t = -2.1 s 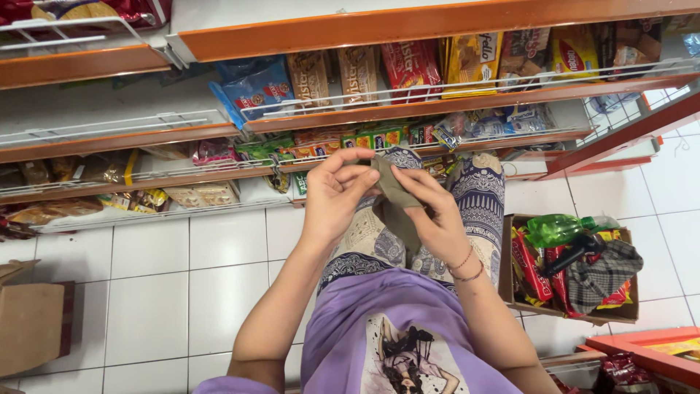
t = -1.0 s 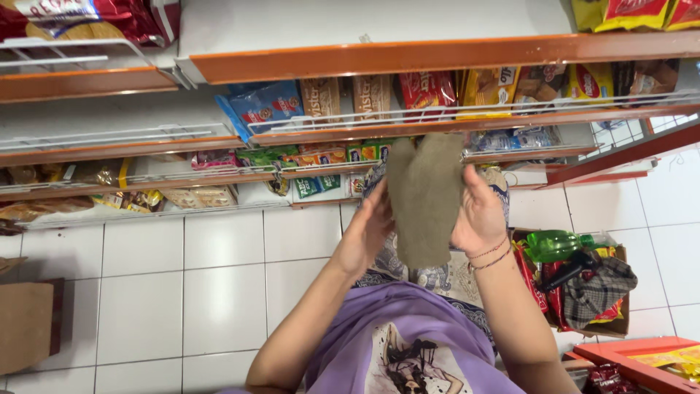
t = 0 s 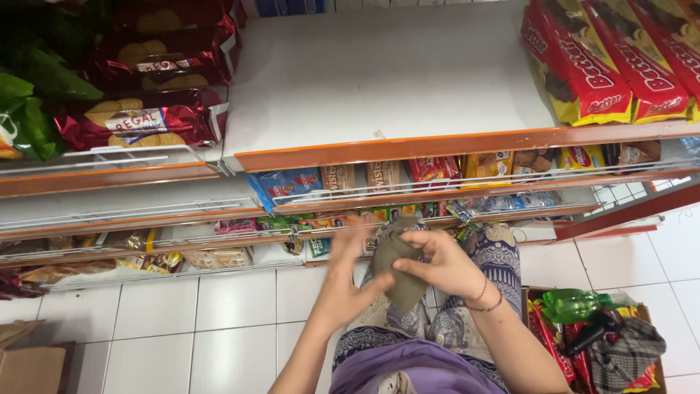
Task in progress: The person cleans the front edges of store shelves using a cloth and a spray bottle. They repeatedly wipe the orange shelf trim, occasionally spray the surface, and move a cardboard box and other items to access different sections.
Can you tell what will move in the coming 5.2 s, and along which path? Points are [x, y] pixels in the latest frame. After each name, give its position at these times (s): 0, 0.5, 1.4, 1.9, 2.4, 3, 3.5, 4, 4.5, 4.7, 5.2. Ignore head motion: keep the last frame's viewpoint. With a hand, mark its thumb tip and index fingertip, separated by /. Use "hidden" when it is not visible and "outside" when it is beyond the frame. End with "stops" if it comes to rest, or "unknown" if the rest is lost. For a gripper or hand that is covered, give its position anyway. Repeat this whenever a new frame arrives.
olive green cloth: [400, 263] [281, 188] [340, 160] [375, 146] [532, 136] [678, 145] outside [482, 152] [264, 160] [208, 167] [397, 138]
left hand: [391, 277]/[374, 227] [296, 210]/[263, 183] [344, 171]/[368, 158] [376, 166]/[402, 147] [509, 161]/[562, 142] [664, 173]/outside outside [471, 168]/[505, 144] [273, 182]/[265, 152] [229, 187]/[196, 160] [380, 173]/[404, 140]
right hand: [395, 267]/[386, 250] [428, 209]/[425, 185] [446, 213]/[443, 196] [464, 212]/[464, 197] [520, 242]/[523, 227] [633, 232]/[635, 223] [616, 239]/[617, 229] [526, 219]/[526, 210] [425, 206]/[423, 196] [425, 186]/[429, 168] [421, 186]/[434, 158]

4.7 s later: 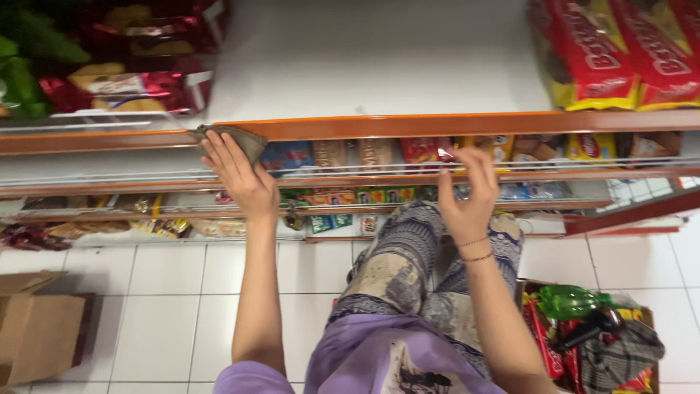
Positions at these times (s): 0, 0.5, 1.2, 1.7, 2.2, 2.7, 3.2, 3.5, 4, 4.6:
olive green cloth: [234, 142] [422, 121] [335, 141] [344, 144] [419, 139] [606, 143] outside outside outside [576, 187]
left hand: [254, 163]/[223, 134] [402, 156]/[429, 123] [327, 162]/[344, 141] [332, 157]/[351, 134] [413, 166]/[438, 136] [595, 172]/[627, 144] outside outside outside [553, 193]/[584, 179]
right hand: [447, 172]/[453, 153] [443, 172]/[459, 144] [436, 183]/[456, 151] [437, 182]/[453, 148] [461, 177]/[478, 146] [575, 220]/[594, 206] [635, 248]/[655, 238] [641, 255]/[657, 245] [620, 267]/[633, 260] [600, 267]/[609, 259]

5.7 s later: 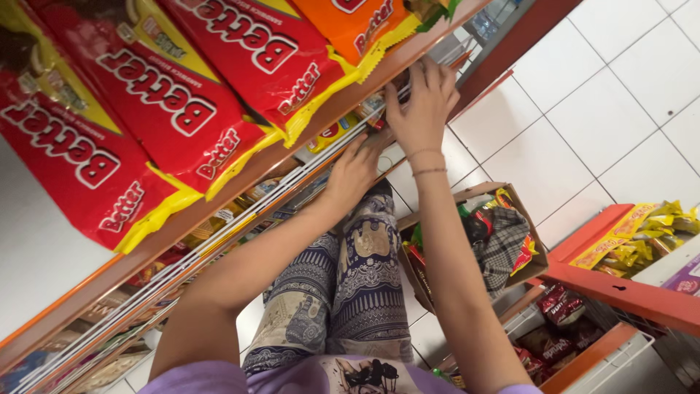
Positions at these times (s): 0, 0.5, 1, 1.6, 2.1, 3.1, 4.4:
olive green cloth: [375, 142] [371, 140] [374, 134] [380, 134] [461, 83] [227, 240] [115, 317]
left hand: [369, 169]/[383, 136] [369, 165]/[383, 132] [369, 162]/[380, 130] [373, 161]/[385, 130] [447, 114]/[464, 84] [222, 256]/[239, 229] [137, 342]/[99, 320]
right hand: [386, 86]/[408, 59] [390, 87]/[402, 65] [407, 62]/[411, 38] [405, 73]/[416, 43] [460, 161]/[466, 153] [286, 276]/[283, 264] [221, 306]/[194, 284]

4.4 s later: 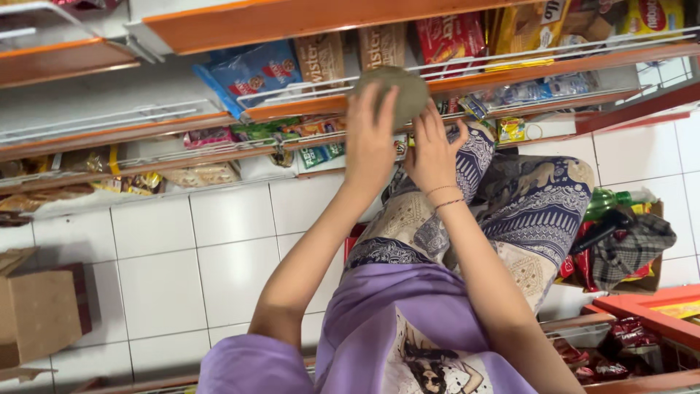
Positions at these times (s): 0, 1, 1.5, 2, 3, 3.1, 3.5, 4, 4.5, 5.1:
olive green cloth: [394, 93] [364, 121] [362, 115] [558, 97] [618, 196] [622, 203] [640, 231] [588, 254] [596, 248] [609, 238]
grey plaid cloth: [631, 247] [631, 247] [631, 247] [631, 247] [631, 247] [631, 247] [634, 264] [611, 268] [613, 315] [611, 208]
left hand: [380, 128]/[390, 86] [344, 141]/[354, 112] [355, 140]/[359, 107] [539, 119]/[570, 84] outside unknown
right hand: [414, 152]/[415, 118] [408, 160]/[406, 116] [410, 152]/[420, 109] [546, 157]/[578, 132] [661, 204]/[697, 194] [655, 214]/[689, 205] [608, 276]/[640, 276] [604, 290]/[607, 294] [638, 359]/[631, 333] [590, 292]/[599, 274]

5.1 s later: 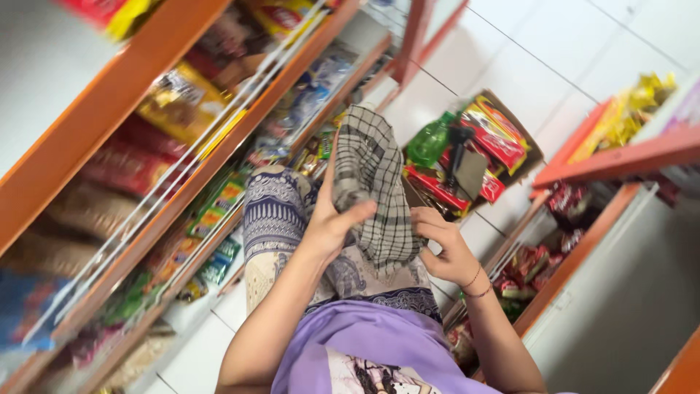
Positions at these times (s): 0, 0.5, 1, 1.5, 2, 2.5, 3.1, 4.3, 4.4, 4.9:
grey plaid cloth: [374, 186] [112, 254] [175, 277] [151, 287] outside [70, 133] outside outside outside outside
left hand: [369, 204]/[344, 145] [91, 314]/[103, 230] outside/[133, 303] [9, 379]/outside outside [97, 135]/[49, 115] outside outside outside outside
right hand: [428, 250]/[419, 233] [279, 255]/[256, 232] [221, 230]/[186, 232] [138, 257]/[117, 257] [79, 227]/[57, 212] [101, 170]/[84, 153] [18, 160]/outside [9, 185]/outside [1, 186]/outside [7, 183]/outside

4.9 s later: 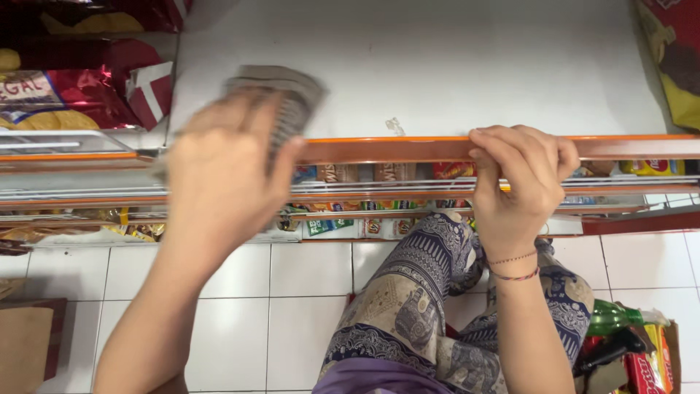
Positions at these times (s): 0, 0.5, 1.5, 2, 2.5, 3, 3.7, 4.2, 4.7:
grey plaid cloth: [271, 107] [297, 104] [472, 94] [628, 97] [287, 116] [448, 133] [322, 156] [357, 129] [313, 105]
left hand: [309, 142]/[284, 90] [327, 140]/[308, 104] [501, 130]/[493, 97] [617, 173]/[675, 135] [315, 149]/[318, 131] [461, 187]/[507, 159] [351, 180]/[354, 170] [388, 170]/[403, 159] [325, 134]/[334, 96]
right hand: [480, 144]/[474, 140] [490, 146]/[486, 142] [633, 191]/[664, 190] [629, 178]/[651, 175] [461, 151]/[488, 122] [488, 155]/[494, 162] [440, 157]/[451, 165] [474, 150]/[480, 153] [463, 143]/[482, 137]

